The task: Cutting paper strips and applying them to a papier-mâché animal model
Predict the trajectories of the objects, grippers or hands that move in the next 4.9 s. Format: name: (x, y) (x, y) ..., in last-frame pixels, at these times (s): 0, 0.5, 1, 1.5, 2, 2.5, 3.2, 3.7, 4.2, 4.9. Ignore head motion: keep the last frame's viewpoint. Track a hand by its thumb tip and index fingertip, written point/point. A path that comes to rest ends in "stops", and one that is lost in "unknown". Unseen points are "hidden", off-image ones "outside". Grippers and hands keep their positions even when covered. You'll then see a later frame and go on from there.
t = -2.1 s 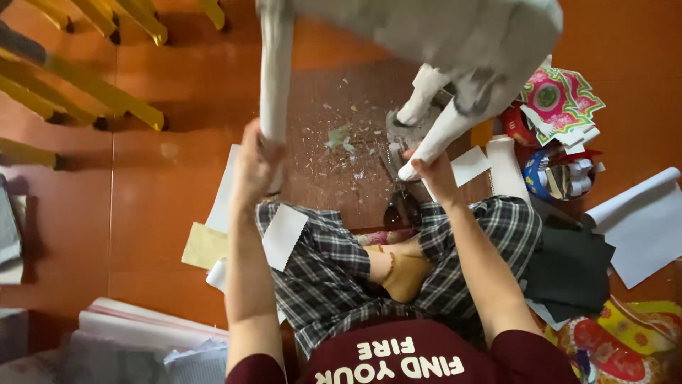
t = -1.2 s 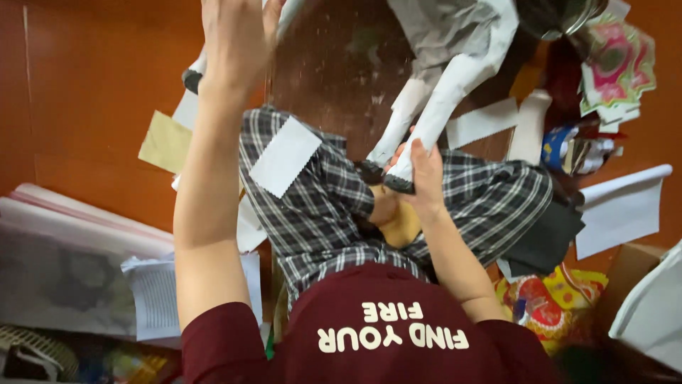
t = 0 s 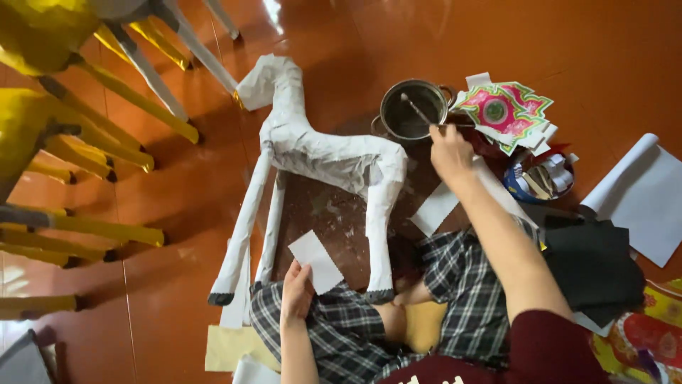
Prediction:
white zigzag-edged paper strip: (315, 261) (317, 264) (327, 253) (318, 258) (310, 248) (294, 245) (307, 247) (311, 261) (341, 273) (460, 265)
thin glue brush: (420, 112) (411, 161) (336, 264) (346, 266) (342, 275) (351, 278) (369, 247) (428, 126) (433, 147) hidden
left hand: (307, 264)/(307, 251) (305, 267)/(302, 254) (322, 259)/(306, 234) (309, 262)/(294, 236) (303, 255)/(309, 245) (284, 256)/(291, 240) (297, 256)/(311, 241) (302, 267)/(310, 255) (332, 267)/(351, 263) (367, 263)/(367, 255)
right hand: (434, 140)/(429, 130) (418, 163)/(415, 165) (393, 278)/(376, 269) (399, 275)/(382, 265) (388, 289)/(374, 279) (407, 283)/(394, 277) (409, 265)/(399, 256) (453, 147)/(451, 140) (380, 280)/(363, 289) (495, 262)/(491, 259)

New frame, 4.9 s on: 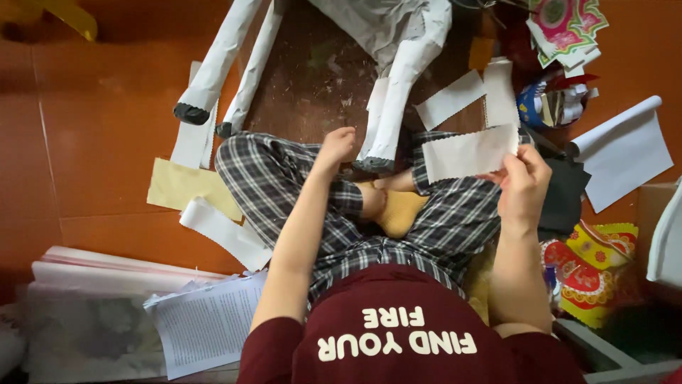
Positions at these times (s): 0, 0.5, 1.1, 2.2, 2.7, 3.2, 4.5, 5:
white papier-mâché horse: (368, 19) (394, 20) (399, 23) (408, 23) (412, 20) (422, 19) (396, 21) (387, 12)
white zigzag-edged paper strip: (470, 154) (416, 143) (396, 143) (399, 144) (397, 142) (396, 138) (398, 144) (391, 139)
left hand: (355, 136)/(354, 129) (370, 114)/(382, 132) (375, 139)/(375, 141) (398, 142)/(394, 137) (391, 123)/(394, 137) (415, 145)/(401, 135) (403, 124)/(397, 131) (414, 134)/(399, 145)
right hand: (510, 157)/(506, 154) (449, 152)/(442, 150) (416, 151)/(417, 148) (408, 150)/(410, 147) (404, 149)/(406, 145) (410, 149)/(410, 146) (404, 111)/(400, 111) (388, 100)/(390, 108)

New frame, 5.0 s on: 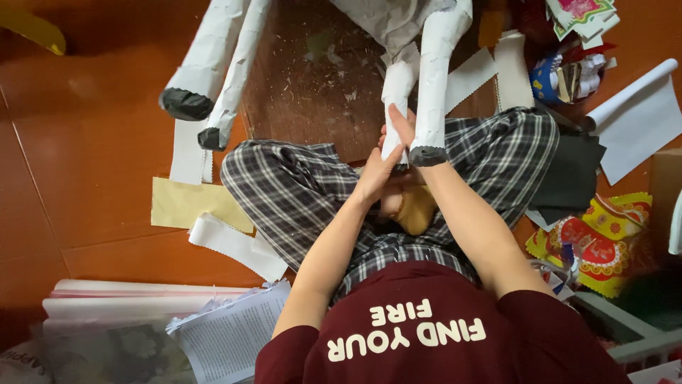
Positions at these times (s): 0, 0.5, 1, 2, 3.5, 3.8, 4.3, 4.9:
white papier-mâché horse: (384, 16) (352, 5) outside outside outside outside stops
white zigzag-edged paper strip: (392, 144) (383, 143) (367, 147) (376, 152) hidden hidden hidden hidden
stack of printed sheets: (232, 336) (232, 336) (232, 336) (232, 336) (232, 336) (232, 336) (225, 370) outside
left hand: (418, 142)/(401, 151) (397, 145)/(390, 146) (368, 141)/(364, 157) (370, 142)/(372, 160) (253, 213)/(269, 200) (171, 359)/(158, 358) (190, 330)/(162, 346) (140, 351)/(140, 315)
right hand: (387, 104)/(389, 109) (413, 99)/(394, 113) (377, 125)/(361, 132) (387, 125)/(369, 138) (370, 124)/(356, 116) (403, 129)/(405, 107) (375, 182)/(361, 175) (313, 302)/(286, 305)

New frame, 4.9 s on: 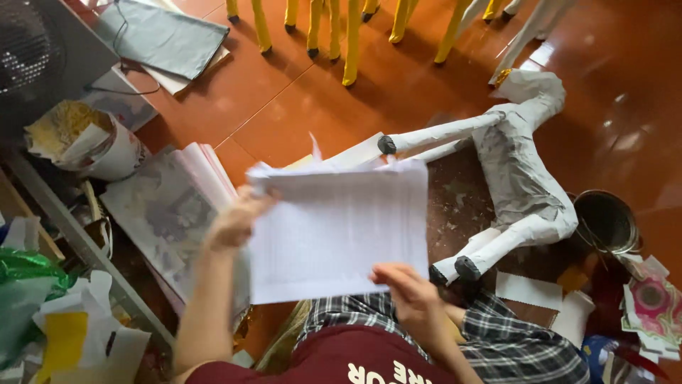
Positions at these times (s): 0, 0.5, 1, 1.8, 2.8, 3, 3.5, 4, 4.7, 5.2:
stack of printed sheets: (339, 229) (370, 257) (345, 275) (213, 258) (328, 264) stops
single printed paper sheet: hidden hidden (347, 231) (534, 292) (454, 298) (451, 293) (483, 303) (408, 167) (512, 299) (494, 297)
left hand: (272, 203)/(284, 191) (322, 214)/(322, 215) (323, 197)/(321, 211) (173, 212)/(160, 229) (495, 265)/(493, 262) (496, 259)/(491, 262) (515, 309)/(523, 305) (375, 131)/(372, 130) (527, 279)/(513, 284) (496, 279)/(507, 266)
right hand: (380, 286)/(371, 266) (364, 268)/(349, 242) (356, 246)/(348, 246) (519, 289)/(514, 265) (518, 270)/(520, 271) (520, 278)/(515, 277) (526, 280)/(510, 291) outside (515, 288)/(522, 276) (520, 293)/(516, 297)

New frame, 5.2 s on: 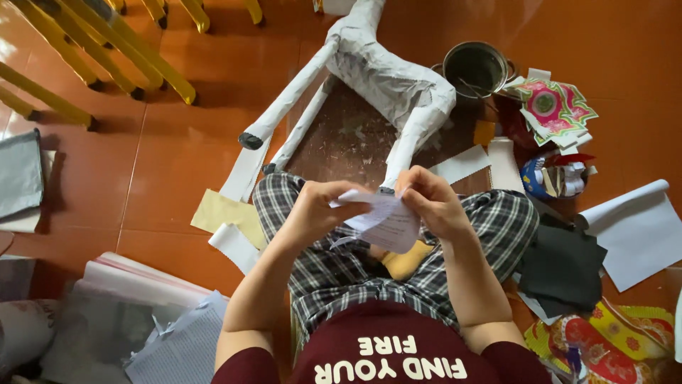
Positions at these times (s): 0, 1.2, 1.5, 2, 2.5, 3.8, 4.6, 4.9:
single printed paper sheet: (382, 220) (379, 205) (360, 200) (351, 270) (380, 210) (396, 193) (372, 213) (373, 212)
left hand: (368, 207)/(368, 190) (375, 179)/(377, 177) (351, 137)/(353, 139) (278, 126)/(272, 115) (386, 195)/(393, 153) (397, 203)/(388, 158) (372, 199)/(365, 179) (366, 214)/(365, 181)
right hand: (402, 197)/(403, 201) (379, 180)/(385, 166) (371, 206)/(366, 208) (387, 260)/(381, 257) (379, 166)/(391, 166) (400, 176)/(418, 156) (402, 195)/(401, 168) (375, 214)/(390, 180)

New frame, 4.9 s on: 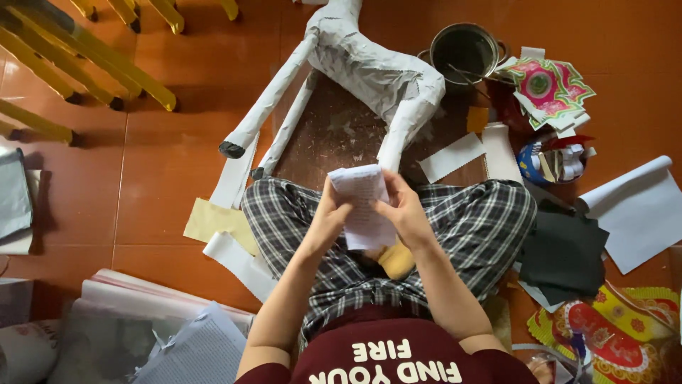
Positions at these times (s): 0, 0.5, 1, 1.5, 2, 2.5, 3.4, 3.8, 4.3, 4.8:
white papier-mâché horse: (371, 69) (371, 69) (371, 69) (371, 69) (371, 69) (375, 72) (325, 109) (325, 112) (315, 124) (313, 127)
single printed paper sheet: (362, 206) (361, 223) (353, 211) (353, 204) (312, 189) (297, 182) (375, 173) hidden hidden hidden
left hand: (356, 207)/(352, 174) (358, 215)/(355, 193) (363, 218)/(344, 175) (359, 215)/(344, 179) (320, 199)/(313, 183) (295, 189)/(289, 177) (368, 182)/(373, 170) (374, 164)/(383, 159) (378, 174)/(379, 179) (260, 129)/(240, 97)
right hand: (363, 208)/(377, 171) (362, 211)/(362, 195) (378, 194)/(367, 175) (366, 208)/(364, 201) (399, 191)/(387, 178) (386, 165)/(384, 147) (436, 194)/(435, 171) (431, 196)/(432, 172) (430, 202)/(432, 171) (431, 180)/(437, 153)

